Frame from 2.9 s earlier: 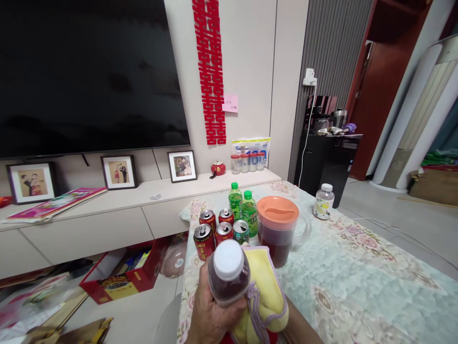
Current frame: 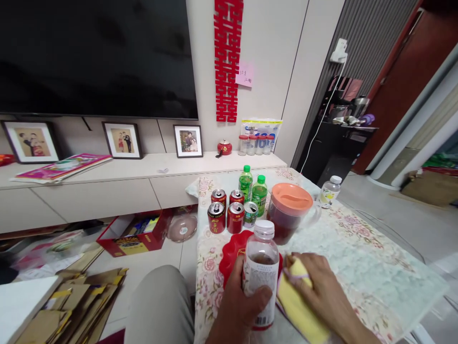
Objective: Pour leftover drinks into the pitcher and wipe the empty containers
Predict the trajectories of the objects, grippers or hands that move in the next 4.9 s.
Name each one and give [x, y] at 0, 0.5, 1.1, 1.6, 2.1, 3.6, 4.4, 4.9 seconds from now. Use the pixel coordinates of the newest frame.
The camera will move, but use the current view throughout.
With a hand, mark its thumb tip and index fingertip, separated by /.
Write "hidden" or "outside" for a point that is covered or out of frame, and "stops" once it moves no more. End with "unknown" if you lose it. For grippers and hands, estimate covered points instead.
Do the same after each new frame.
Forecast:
clear bottle with white cap and dark drink: [260, 277] [280, 256] [278, 251] [273, 260] [270, 262] [269, 248] stops
yellow cloth: [302, 304] [305, 288] stops
left hand: [272, 288]/[261, 263] [285, 273]/[283, 246] [280, 267]/[278, 245] [269, 274]/[274, 249] [264, 277]/[274, 249] [266, 265]/[265, 245] [267, 264]/[266, 244] [269, 260]/[267, 240]
right hand: [290, 274]/[288, 259] [311, 218]/[294, 207] [292, 226]/[283, 223] [288, 230]/[274, 221] [288, 232]/[272, 222] [277, 228]/[266, 210] [275, 222]/[266, 196] [276, 218]/[264, 206]

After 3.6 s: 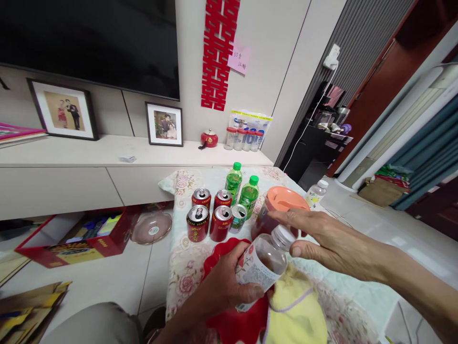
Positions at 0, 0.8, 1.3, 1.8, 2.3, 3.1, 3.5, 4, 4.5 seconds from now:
clear bottle with white cap and dark drink: [263, 266] [262, 267] [262, 266] [264, 265] [325, 278] [334, 208] [327, 204] [326, 206] [324, 202]
left hand: [264, 295]/[260, 262] [266, 294]/[261, 262] [270, 291]/[262, 258] [269, 292]/[263, 252] unknown
right hand: [288, 254]/[267, 224] [284, 244]/[266, 205] [285, 240]/[266, 220] [281, 250]/[269, 226] [333, 254]/[324, 240] [340, 196]/[344, 196] [331, 195]/[335, 193] [330, 193]/[335, 191] [322, 181]/[319, 182]

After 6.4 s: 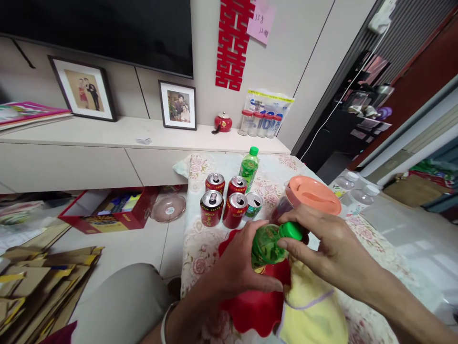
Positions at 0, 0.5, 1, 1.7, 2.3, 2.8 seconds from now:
green plastic bottle: [270, 245] [262, 243] [259, 243] [253, 240] stops
green bottle cap: [290, 232] [277, 227] [273, 227] [329, 250] [316, 255] [320, 255]
left hand: [286, 291]/[269, 224] [274, 269]/[265, 235] [272, 271]/[263, 235] [270, 266]/[260, 231] [276, 264]/[259, 231] [273, 265]/[257, 228]
right hand: [283, 237]/[279, 230] [271, 233]/[273, 226] [269, 233]/[263, 224] [332, 253]/[325, 243] [314, 253]/[316, 254] [343, 225]/[335, 216]

